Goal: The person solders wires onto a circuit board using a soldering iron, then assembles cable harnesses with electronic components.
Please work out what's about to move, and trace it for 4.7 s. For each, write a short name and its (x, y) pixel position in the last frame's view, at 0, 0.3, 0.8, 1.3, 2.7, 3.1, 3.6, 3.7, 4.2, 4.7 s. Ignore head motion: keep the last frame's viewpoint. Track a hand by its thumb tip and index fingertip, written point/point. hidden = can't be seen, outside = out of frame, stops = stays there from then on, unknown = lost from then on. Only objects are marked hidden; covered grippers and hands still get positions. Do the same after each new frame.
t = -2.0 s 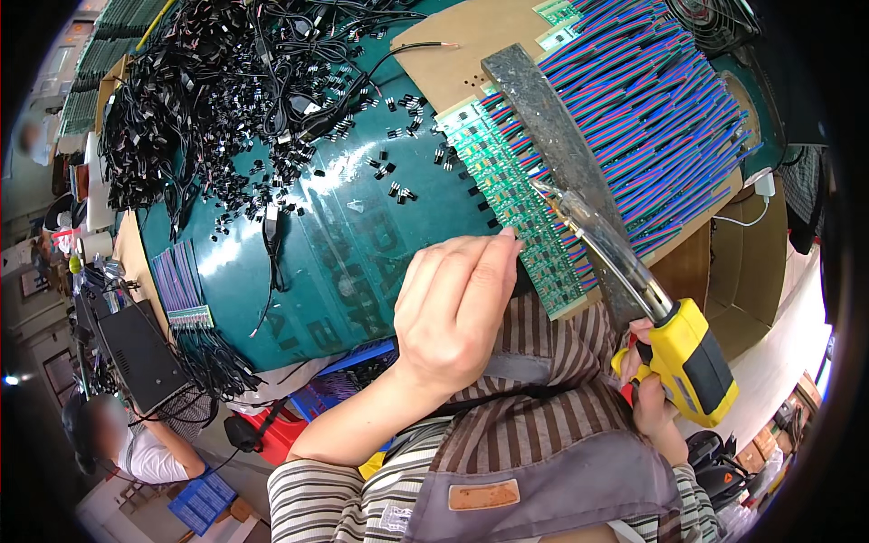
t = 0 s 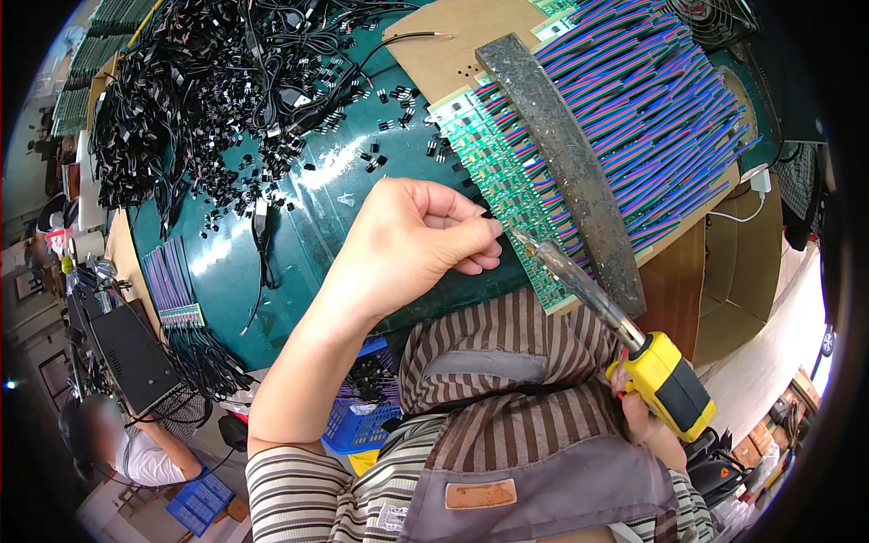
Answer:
yellow soldering gun: (649, 357) (674, 344) (671, 330) (677, 329) (645, 352) (646, 354) (656, 356) (652, 355) (671, 353) (669, 350)
small black pronged component: hidden hidden (376, 157) hidden (509, 239) (509, 240) (510, 242) (512, 242) (510, 244) (506, 245)
right hand: (613, 401)/(619, 373) (638, 388)/(627, 378) (643, 379)/(627, 347) (650, 382)/(631, 343) (614, 397)/(618, 370) (616, 398)/(620, 372) (622, 399)/(618, 381) (619, 400)/(618, 378) (636, 391)/(626, 382) (642, 387)/(630, 381)

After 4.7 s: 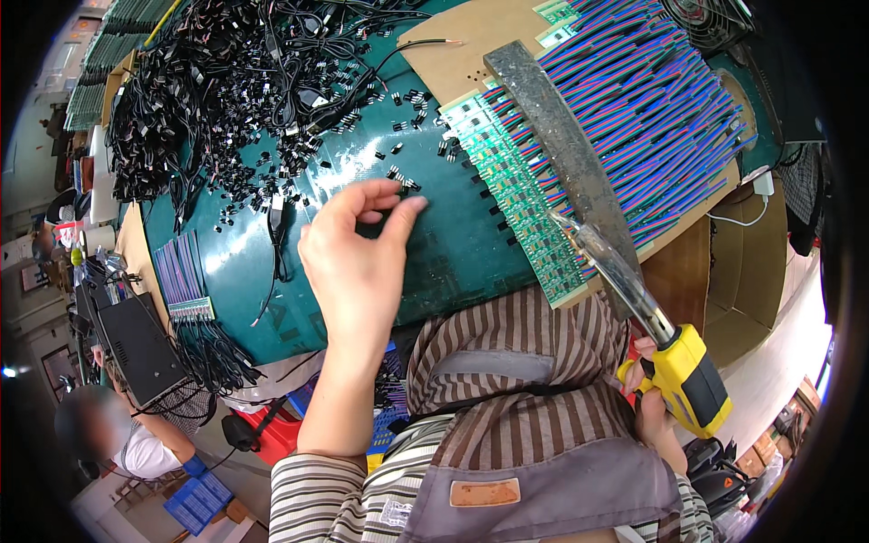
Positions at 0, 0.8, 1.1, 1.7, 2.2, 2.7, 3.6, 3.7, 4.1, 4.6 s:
yellow soldering gun: (673, 348) (667, 347) (663, 354) (649, 356) (649, 363) (661, 366) (654, 360) (665, 362) (768, 338) (787, 247)
small black pronged component: (407, 193) (515, 254) (521, 256) (518, 251) (519, 252) (520, 251) (521, 251) (521, 251) hidden hidden
left hand: (414, 206)/(397, 193) (511, 263)/(511, 251) (514, 258)/(510, 253) (516, 250)/(506, 256) stops
right hand: (646, 385)/(635, 380) (639, 384)/(630, 382) (630, 394)/(623, 381) (624, 399)/(629, 371) (621, 401)/(626, 376) (627, 402)/(627, 380) (620, 402)/(624, 382) (626, 401)/(627, 381) (730, 375)/(733, 323) (760, 280)/(764, 256)

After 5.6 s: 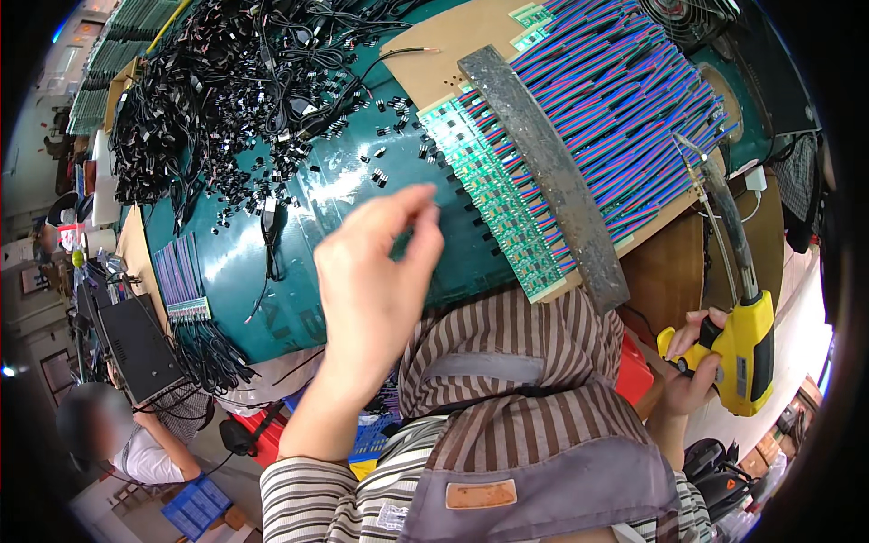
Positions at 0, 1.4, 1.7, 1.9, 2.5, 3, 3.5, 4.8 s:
yellow soldering gun: (752, 312) (641, 366) (641, 374) (642, 376) (659, 363) (646, 369) (656, 369) (643, 382)
small black pronged component: hidden hidden hidden hidden (377, 180) (385, 183) (503, 282) (514, 277)
left hand: (430, 218)/(425, 197) (496, 267)/(489, 263) (494, 267)/(490, 263) (494, 267)/(489, 263) (482, 272)/(472, 261) (385, 193)/(377, 189) (498, 288)/(501, 275) (507, 273)/(500, 281)
right hand: (715, 363)/(710, 309) (616, 405)/(623, 374) (615, 404)/(623, 378) (614, 405)/(624, 379) (627, 406)/(627, 376) (621, 409)/(626, 379) (618, 412)/(624, 384) (613, 417)/(622, 389)

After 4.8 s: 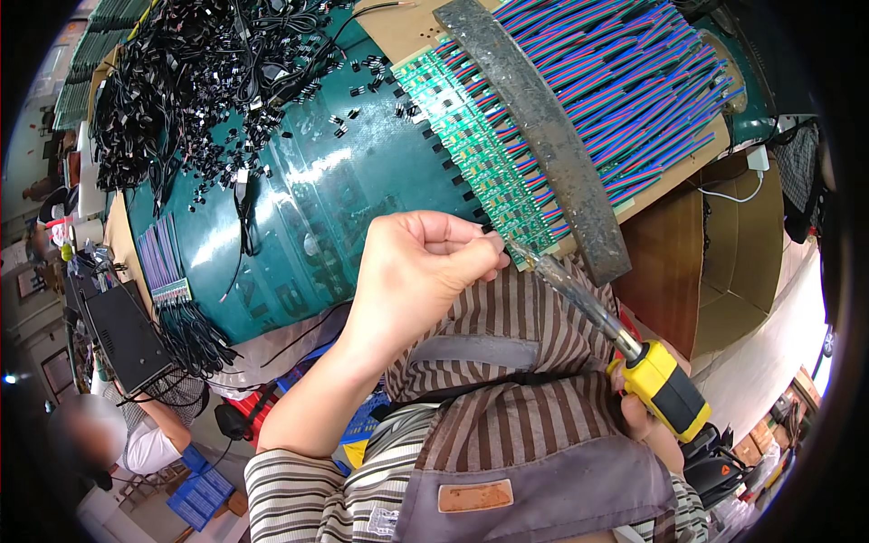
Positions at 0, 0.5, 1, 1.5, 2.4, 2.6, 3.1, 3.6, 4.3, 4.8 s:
yellow soldering gun: (644, 362) (667, 355) (659, 353) (647, 353) (644, 360) (644, 368) (677, 362) (643, 361) (760, 162) (804, 265)
small black pronged component: hidden (341, 132) (346, 131) (477, 260) (508, 253) (508, 254) (509, 256) (505, 250) hidden hidden
left hand: (496, 239)/(488, 248) (498, 244)/(491, 246) (343, 137)/(331, 134) (465, 260)/(465, 245) (500, 253)/(496, 249) (500, 252)/(497, 252) (499, 254)/(500, 252) (493, 250)/(495, 247) (477, 245)/(479, 248) (499, 262)/(487, 256)
right hand: (612, 400)/(622, 370) (630, 397)/(626, 368) (628, 391)/(624, 366) (621, 393)/(627, 362) (618, 402)/(623, 371) (616, 400)/(623, 374) (640, 390)/(633, 368) (618, 396)/(622, 369) (749, 229)/(754, 207) (768, 307)/(763, 257)

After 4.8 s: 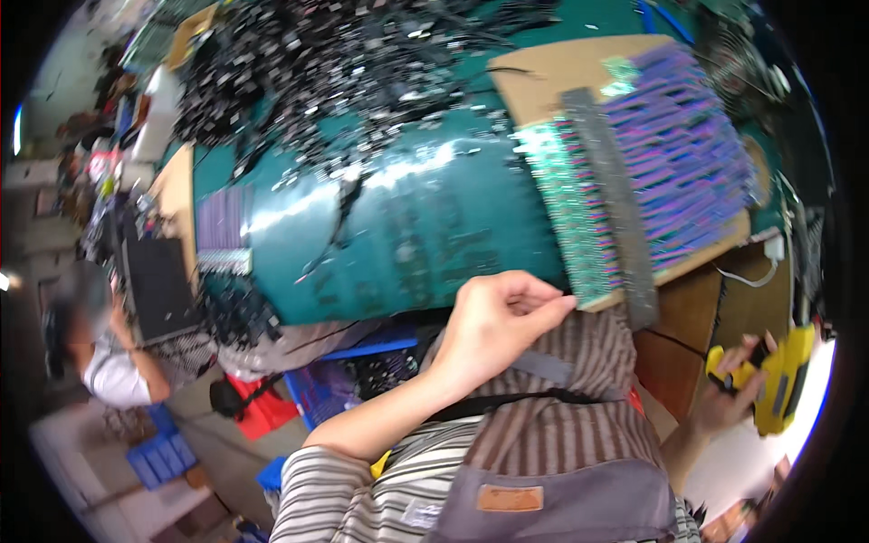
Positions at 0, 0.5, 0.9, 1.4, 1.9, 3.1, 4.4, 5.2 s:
yellow soldering gun: (798, 342) (786, 313) (788, 301) (760, 281) (762, 92) (765, 198) (665, 305) (690, 298)
bundled black USB cable: (344, 210) (344, 210) (344, 210) (301, 191) hidden hidden (515, 153) hidden
left hand: (559, 303)/(548, 297) (315, 268)/(306, 258) (316, 295)/(312, 265) (270, 210)/(231, 192) (602, 177)/(599, 63) (514, 161)/(532, 142) (533, 150)/(526, 143) (519, 155)/(530, 140)
right hand: (763, 375)/(765, 334) (753, 370)/(747, 321) (758, 363)/(750, 312) (735, 341)/(732, 298) (694, 247)/(718, 196) (759, 284)/(717, 247) (628, 383)/(631, 343) (670, 370)/(650, 326)

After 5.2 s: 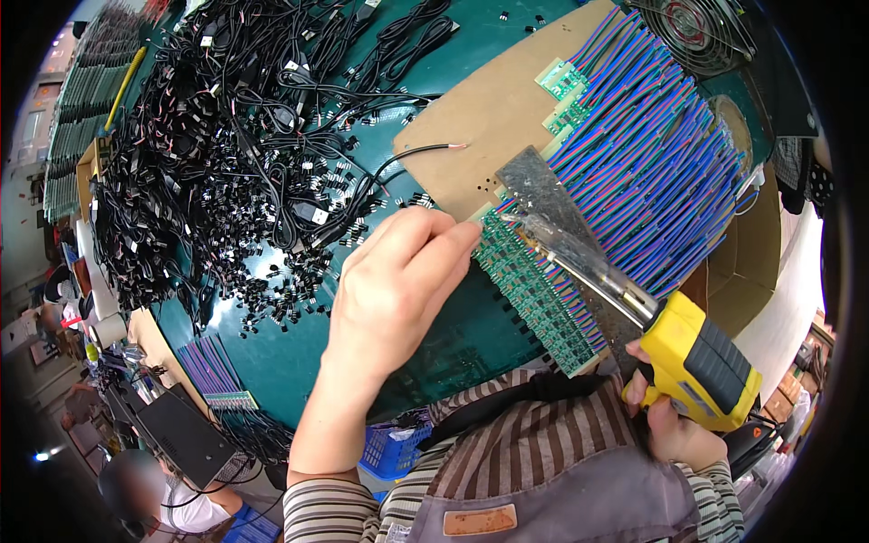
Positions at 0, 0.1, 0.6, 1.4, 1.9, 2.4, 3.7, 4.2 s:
yellow soldering gun: (671, 324) (662, 329) (653, 332) (688, 316) (691, 312) (672, 318) (673, 323) (661, 334)
bundled black USB cable: (338, 223) (338, 223) (338, 223) (338, 223) (336, 222) (357, 274) (446, 253) (445, 258)
left hand: (456, 247)/(463, 230) (453, 254)/(464, 232) (452, 265)/(471, 236) (448, 275)/(470, 238) (432, 155)/(422, 142) (467, 244)/(466, 241) (460, 239)/(457, 237) (459, 271)/(477, 248)
right hand: (652, 420)/(635, 348) (646, 406)/(636, 350) (629, 410)/(622, 373) (674, 406)/(644, 344) (678, 404)/(648, 334) (654, 406)/(632, 342) (667, 405)/(648, 344) (655, 416)/(638, 350)

